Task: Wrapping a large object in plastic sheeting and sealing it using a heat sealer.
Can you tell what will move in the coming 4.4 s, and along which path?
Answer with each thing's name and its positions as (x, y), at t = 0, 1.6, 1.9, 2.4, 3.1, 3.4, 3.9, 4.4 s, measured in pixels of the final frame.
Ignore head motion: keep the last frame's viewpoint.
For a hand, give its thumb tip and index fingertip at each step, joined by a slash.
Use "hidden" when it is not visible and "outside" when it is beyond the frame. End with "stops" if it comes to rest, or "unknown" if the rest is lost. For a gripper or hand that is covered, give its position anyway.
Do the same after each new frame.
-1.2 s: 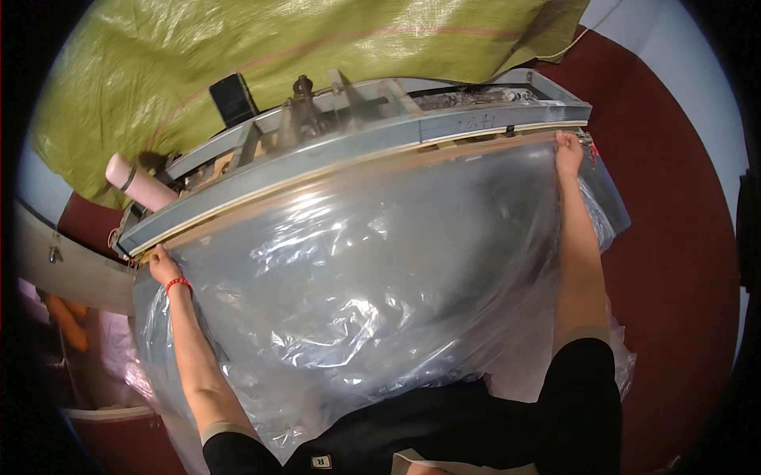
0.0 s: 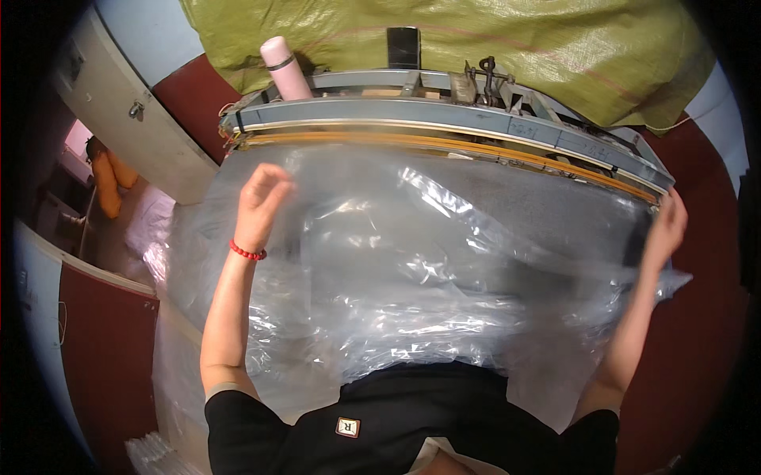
clear plastic sheet: (410, 267) (440, 268) (493, 282) (516, 298) (444, 285) (424, 274) (432, 273) (465, 259)
left hand: (286, 184)/(286, 181) (230, 188)/(218, 178) (322, 160)/(319, 159) (624, 280)/(619, 278) (273, 222)/(276, 190) (261, 239)/(255, 224) (312, 178)/(304, 165) (264, 148)/(266, 152)
right hand: (668, 197)/(673, 188) (670, 265)/(673, 271) (665, 255)/(669, 261) (663, 255)/(665, 262) (668, 256)/(671, 262) (666, 253)/(670, 259) (672, 257)/(672, 262) (670, 219)/(670, 221)

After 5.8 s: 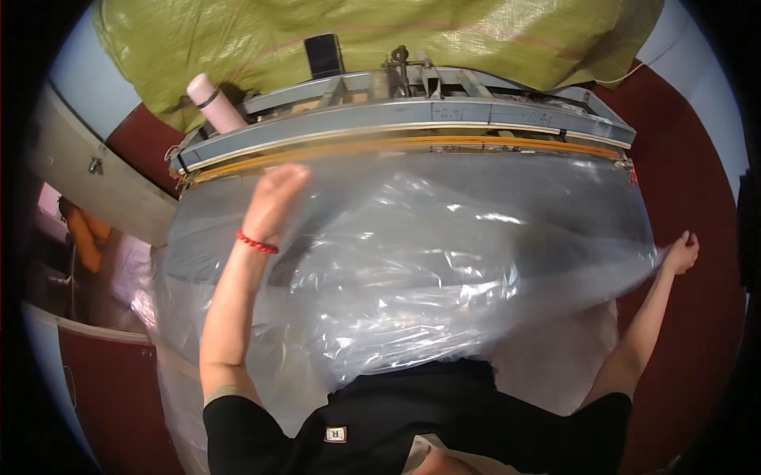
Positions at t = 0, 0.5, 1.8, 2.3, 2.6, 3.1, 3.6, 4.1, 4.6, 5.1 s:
clear plastic sheet: (416, 273) (377, 312) (376, 269) (472, 286) (498, 282) (477, 262) (379, 276) (373, 267) (389, 269) (419, 253)
left hand: (304, 175)/(306, 179) (337, 216)/(335, 216) (228, 224)/(212, 204) (509, 233)/(510, 230) (597, 257)/(596, 246) (514, 368)/(530, 360) (111, 241)/(100, 222) (191, 255)/(183, 262) (281, 192)/(274, 185) (227, 171)/(230, 174)
right hand: (686, 227)/(691, 232) (367, 211)/(360, 194) (642, 209)/(643, 210) (641, 201)/(636, 207) (640, 199)/(635, 205) (638, 198)/(633, 198) (635, 194)/(634, 196) (640, 200)/(639, 203) (662, 207)/(657, 204) (647, 172)/(643, 174)

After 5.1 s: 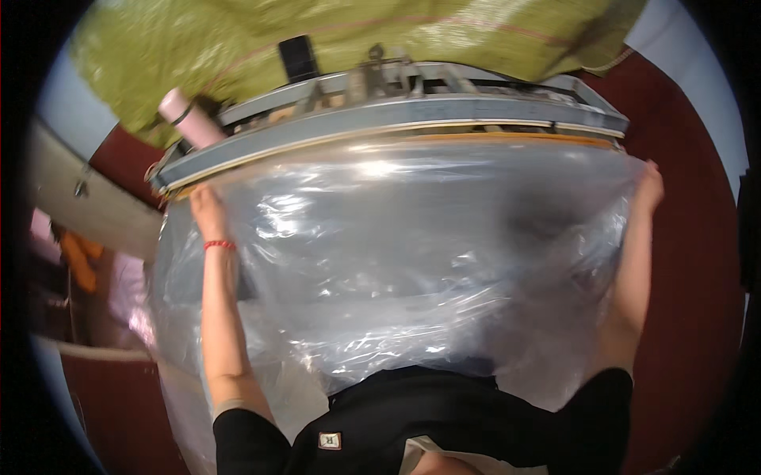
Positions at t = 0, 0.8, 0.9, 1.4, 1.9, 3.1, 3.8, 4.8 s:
clear plastic sheet: (410, 261) (404, 253) (402, 258) (328, 284) (372, 288) (399, 276) (395, 252) (369, 314)
left hand: (207, 185)/(211, 187) (197, 191)/(193, 193) (199, 189)/(196, 191) (149, 253)/(147, 253) (266, 275)/(251, 251) (247, 188)/(242, 188) (199, 186)/(201, 190) (310, 263)/(308, 258)
right hand: (648, 162)/(643, 164) (611, 144)/(611, 146) (607, 141)/(607, 143) (393, 180)/(399, 180) (619, 232)/(623, 237) (644, 216)/(642, 222) (595, 137)/(595, 141) (579, 260)/(590, 266)

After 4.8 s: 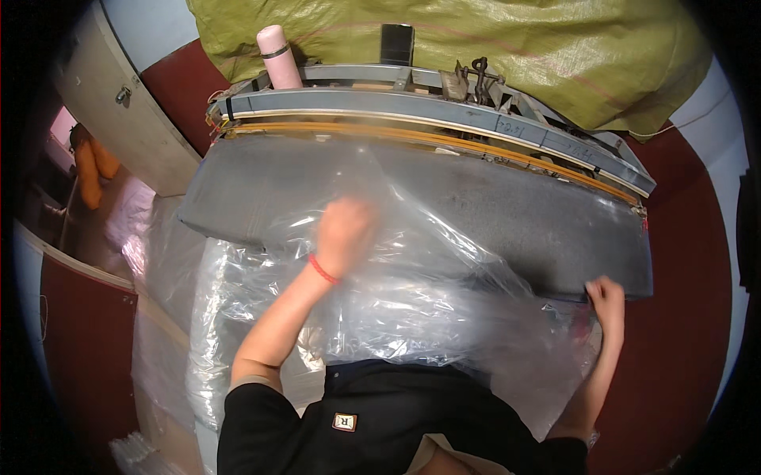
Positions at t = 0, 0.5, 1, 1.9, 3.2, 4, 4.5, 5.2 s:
clear plastic sheet: (410, 285) (383, 281) (378, 274) (356, 242) (198, 335) (214, 278) (382, 270) (492, 282)
left hand: (374, 221)/(376, 215) (353, 204)/(356, 181) (197, 237)/(201, 230) (208, 157)/(202, 152) (208, 292)/(200, 290) unknown
right hand: (592, 286)/(600, 294) (389, 166)/(389, 166) (645, 227)/(642, 223) (646, 249)/(652, 255) (241, 294)/(241, 266) (508, 57)/(499, 31) (515, 235)/(503, 222) (543, 257)/(568, 232)

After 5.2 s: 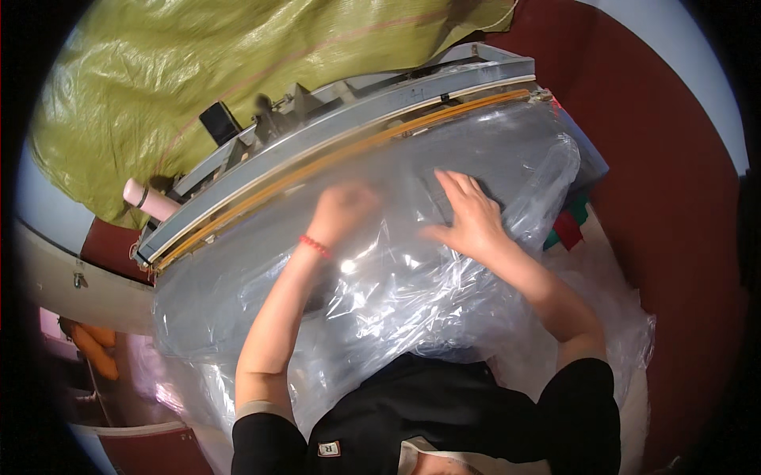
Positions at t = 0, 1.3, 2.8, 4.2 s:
clear plastic sheet: (386, 285) (373, 293) (344, 261) (331, 313)
left hand: (377, 205)/(373, 206) (217, 282)/(213, 284) (181, 248)/(183, 253) (252, 334)/(227, 311)
right hand: (426, 231)/(441, 187) (574, 139)/(579, 141) (506, 95)/(509, 101) (564, 157)/(572, 161)

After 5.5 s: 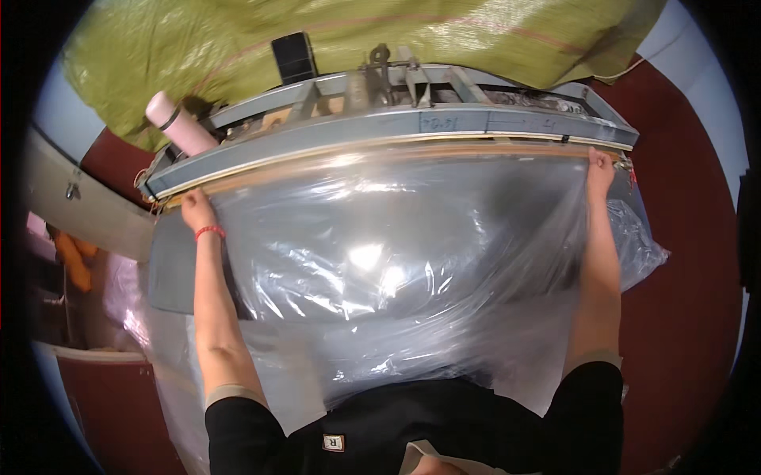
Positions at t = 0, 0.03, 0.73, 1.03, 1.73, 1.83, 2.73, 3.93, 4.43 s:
clear plastic sheet: (398, 273) (402, 271) (407, 281) (438, 306) (357, 328) (366, 337) (356, 376) (327, 301) (377, 303)
left hand: (198, 187)/(201, 193) (199, 186)/(202, 191) (180, 236)/(179, 237) (288, 349)/(278, 337) (137, 283)/(127, 269) (198, 275)/(178, 241) (371, 245)/(354, 232) (109, 228)/(105, 231) (176, 247)/(163, 233)
right hand: (593, 151)/(594, 157) (593, 149)/(595, 156) (658, 220)/(671, 223) (651, 255)/(653, 253) (491, 208)/(467, 146) (489, 219)/(463, 154) (392, 248)/(383, 217) (663, 231)/(657, 239) (647, 216)/(650, 222)

